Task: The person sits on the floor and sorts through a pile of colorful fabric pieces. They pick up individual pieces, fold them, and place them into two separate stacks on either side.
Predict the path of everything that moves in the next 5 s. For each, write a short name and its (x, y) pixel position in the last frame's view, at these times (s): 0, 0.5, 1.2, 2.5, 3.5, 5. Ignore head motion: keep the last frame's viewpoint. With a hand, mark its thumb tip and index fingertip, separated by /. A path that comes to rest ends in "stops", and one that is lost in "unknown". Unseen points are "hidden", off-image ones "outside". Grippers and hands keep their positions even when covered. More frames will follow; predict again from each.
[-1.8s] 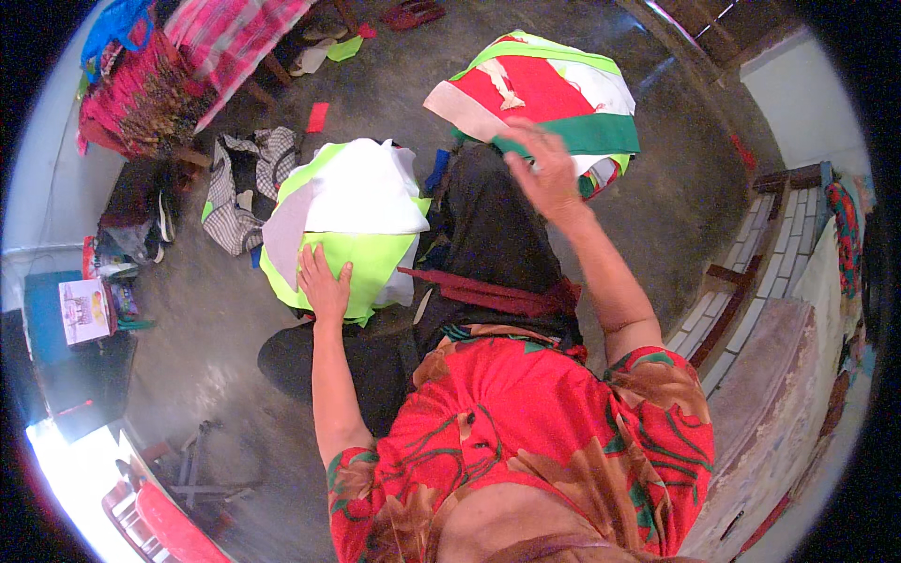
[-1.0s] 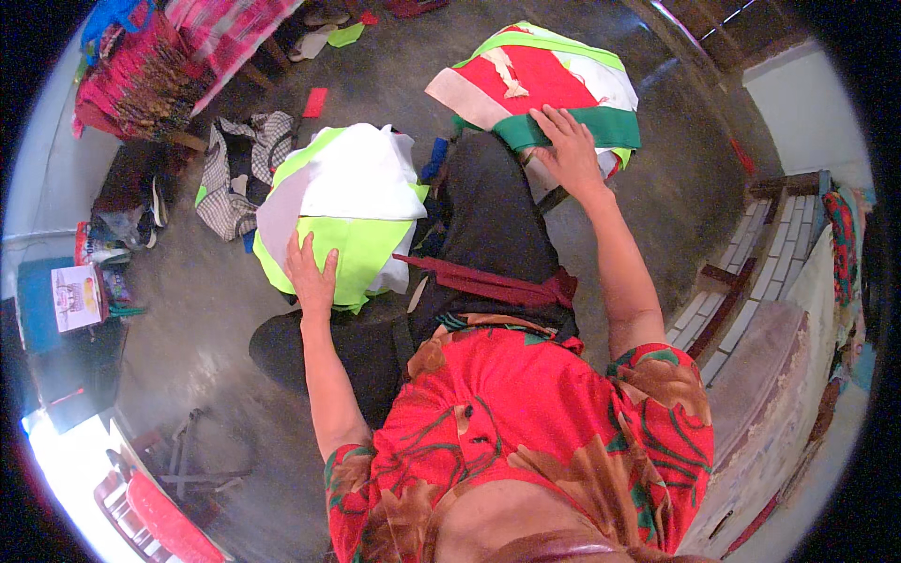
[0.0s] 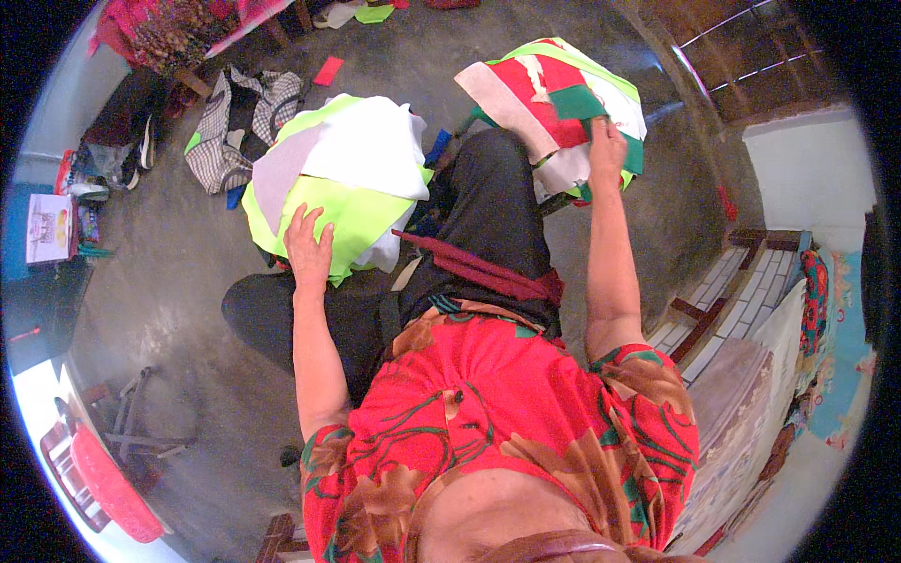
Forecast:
dark green fabric strip: (591, 115) (458, 153) (393, 256) (313, 180) stops
neon green fabric strip: (577, 59) (577, 59) (577, 59) (577, 59) (562, 54) (361, 190)
left hand: (328, 229)/(318, 211) (355, 218)/(342, 197) (396, 270)/(397, 237) (296, 239)/(281, 237) (333, 226)/(302, 204) (354, 219)/(322, 189)
right hand: (596, 116)/(588, 118) (480, 126)/(462, 146) (403, 254)/(391, 246) (365, 111)/(357, 90) (562, 79)/(568, 60) (386, 174)/(372, 166)

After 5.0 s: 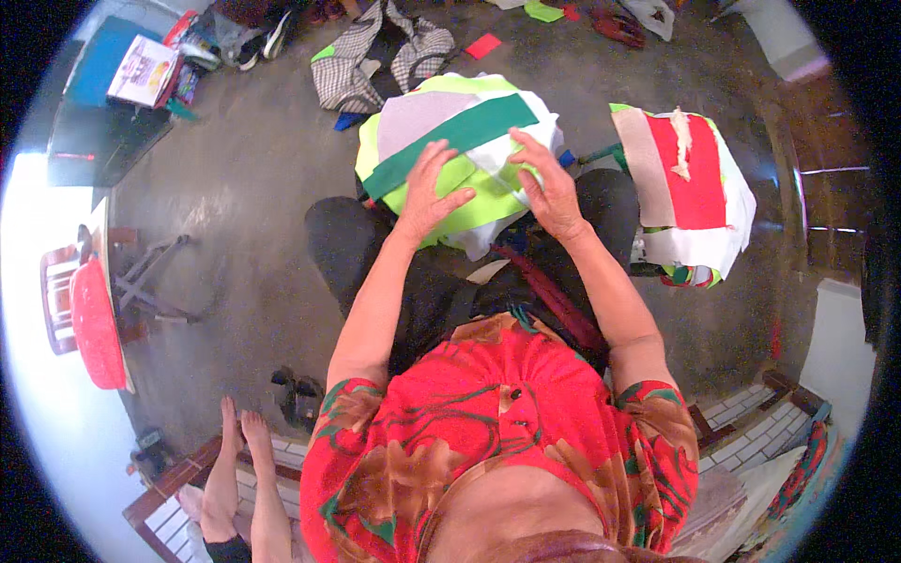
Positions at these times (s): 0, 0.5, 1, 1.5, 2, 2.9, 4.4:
neon green fabric strip: (486, 172) (470, 179) (474, 177) (490, 183) (510, 165) (521, 158) (459, 104)
left hand: (470, 196)/(450, 153) (472, 197)/(475, 178) (460, 183)/(466, 173) (476, 210)/(482, 197) (464, 210)/(465, 202) (441, 188)/(448, 170) (401, 160)/(408, 138)
right hand: (524, 171)/(515, 158) (484, 216)/(455, 201) (492, 175)/(488, 161) (505, 154)/(499, 149) (562, 128)/(558, 111) (610, 151)/(608, 147) (506, 155)/(519, 123)

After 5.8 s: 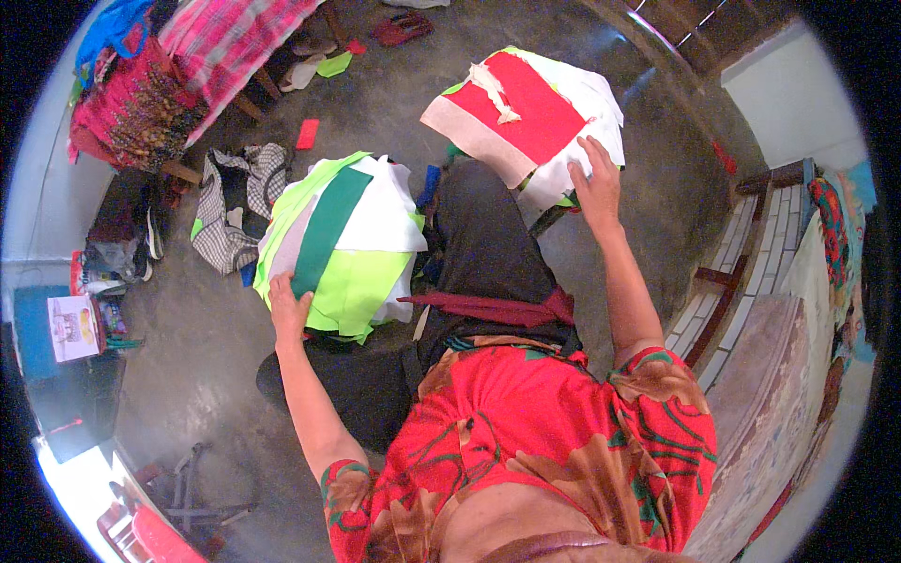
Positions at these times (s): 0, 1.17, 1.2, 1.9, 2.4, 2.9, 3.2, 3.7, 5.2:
red fabric piece with patches: (518, 110) (516, 108) (516, 107) (329, 260) (356, 242) (343, 263) (343, 266) (345, 267) (337, 275)
left hand: (308, 297)/(291, 273) (311, 293)/(292, 273) (309, 293)/(289, 274) (290, 280)/(309, 279) (331, 277)/(318, 272) (311, 300)/(295, 282) (315, 304)/(298, 292) (311, 298)/(305, 294) (315, 283)/(294, 271)
right hand: (575, 164)/(584, 139) (572, 102)/(577, 105) (569, 96)/(573, 99) (353, 310)/(336, 304) (403, 189)/(398, 190) (401, 192)/(397, 192) (401, 204)/(399, 201) (409, 237)/(386, 220) (416, 243)/(387, 232)

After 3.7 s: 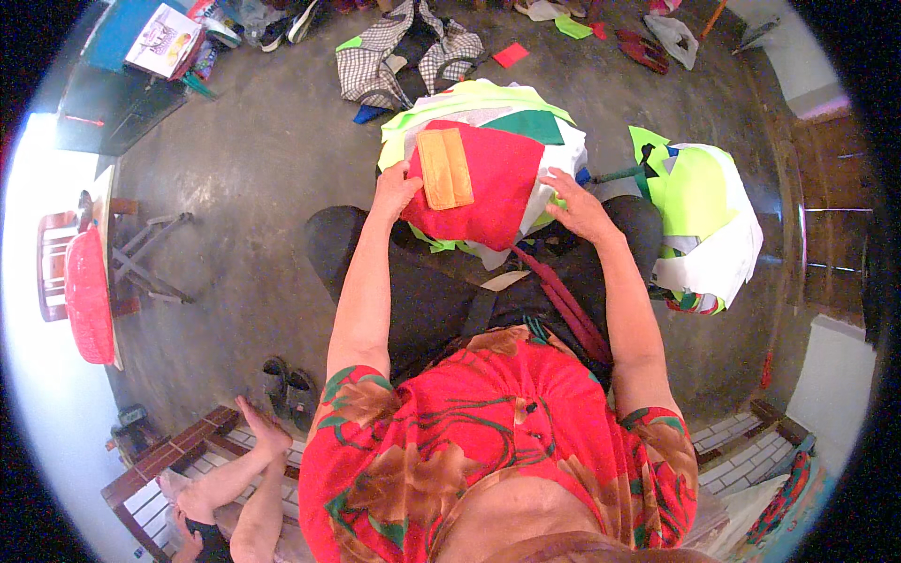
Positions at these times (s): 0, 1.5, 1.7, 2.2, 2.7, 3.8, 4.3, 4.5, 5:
narrow white fabric piece: (734, 183) (734, 183) (734, 183) (734, 183) (734, 183) (737, 195) (719, 162) (614, 175) (566, 184)
left hand: (422, 180)/(417, 171) (439, 171)/(430, 146) (425, 144)/(409, 127) (417, 139)/(409, 127) (472, 184)/(463, 146) (465, 188)/(455, 148) (472, 186)/(462, 147) (481, 181)/(465, 147) (563, 220)/(551, 203)
right hand: (551, 208)/(545, 178) (548, 217)/(535, 188) (548, 216)/(534, 188) (544, 218)/(533, 190) (537, 214)/(529, 187) (730, 197)/(732, 198) (733, 174)/(728, 162) (647, 171)/(641, 162) (592, 179)/(584, 179)

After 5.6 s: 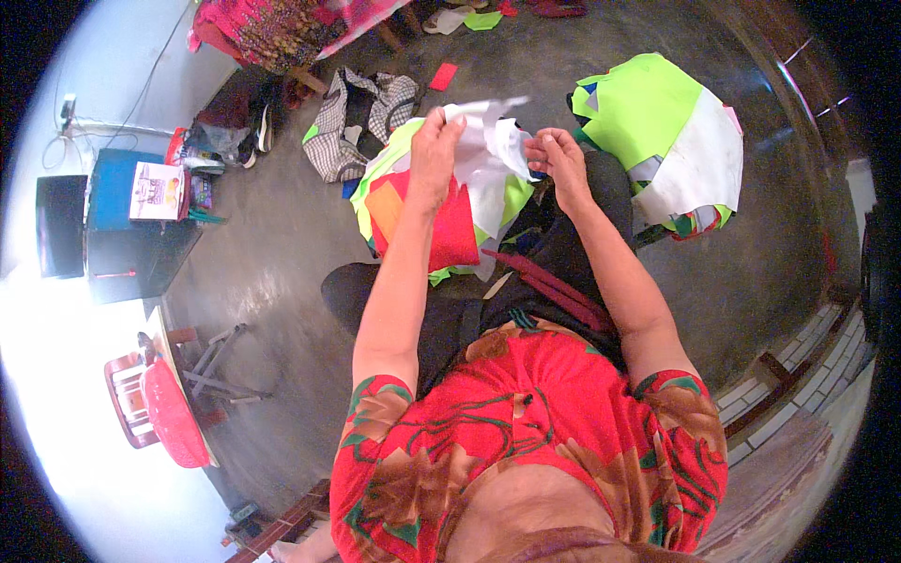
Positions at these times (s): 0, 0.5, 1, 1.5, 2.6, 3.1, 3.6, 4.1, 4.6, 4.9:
narrow white fabric piece: (486, 135) (484, 156) (487, 187) (488, 189) (500, 189) (496, 181) (492, 191) stops
left hand: (461, 119)/(466, 119) (459, 163)/(466, 159) (475, 241)/(474, 229) (474, 254)/(481, 241) (476, 257)/(470, 257) (476, 258)/(471, 256) (477, 258)/(472, 256) (475, 255)/(466, 258) (469, 252)/(456, 256) (453, 249)/(440, 254)
right hand: (545, 134)/(538, 135) (556, 130)/(543, 135) (549, 133)/(538, 139) (546, 135)/(537, 142) (518, 115)/(535, 101) (507, 107)/(511, 100) (493, 137)/(489, 105) (482, 185)/(476, 138) (591, 140)/(594, 98) (684, 213)/(683, 168)

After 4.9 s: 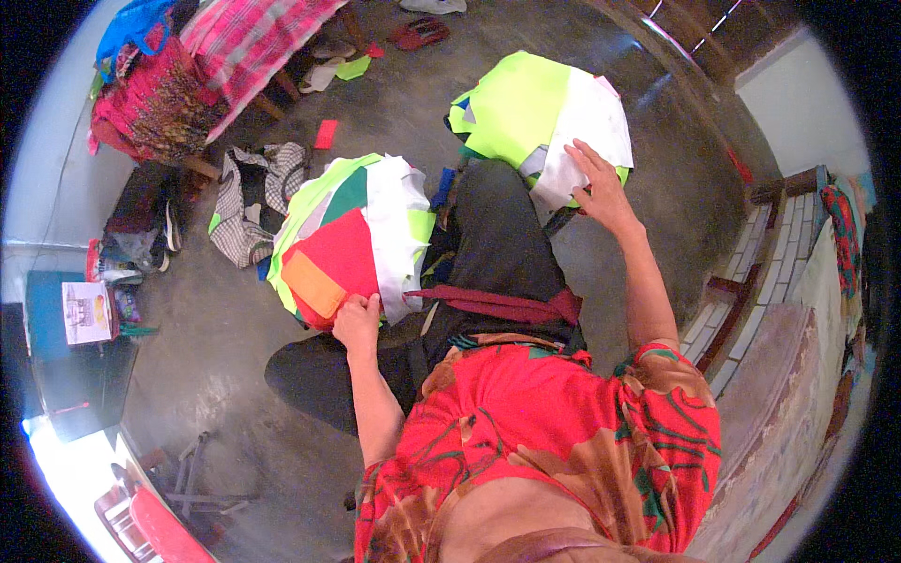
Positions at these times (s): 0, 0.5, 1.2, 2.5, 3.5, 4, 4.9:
wide white fabric piece: (588, 134) (586, 137) (584, 138) (398, 228) (352, 186) (337, 210) (329, 228)
left hand: (376, 298)/(365, 307) (376, 294)/(368, 299) (376, 294)/(370, 297) (360, 270)/(386, 253) (333, 185)/(329, 168) (305, 224)/(296, 208) (322, 279)/(301, 261)
right hand: (582, 188)/(569, 147) (575, 200)/(576, 157) (570, 181)/(567, 152) (452, 160)/(415, 150) (434, 190)/(446, 165) (432, 191)/(439, 169) (434, 194)/(435, 174)

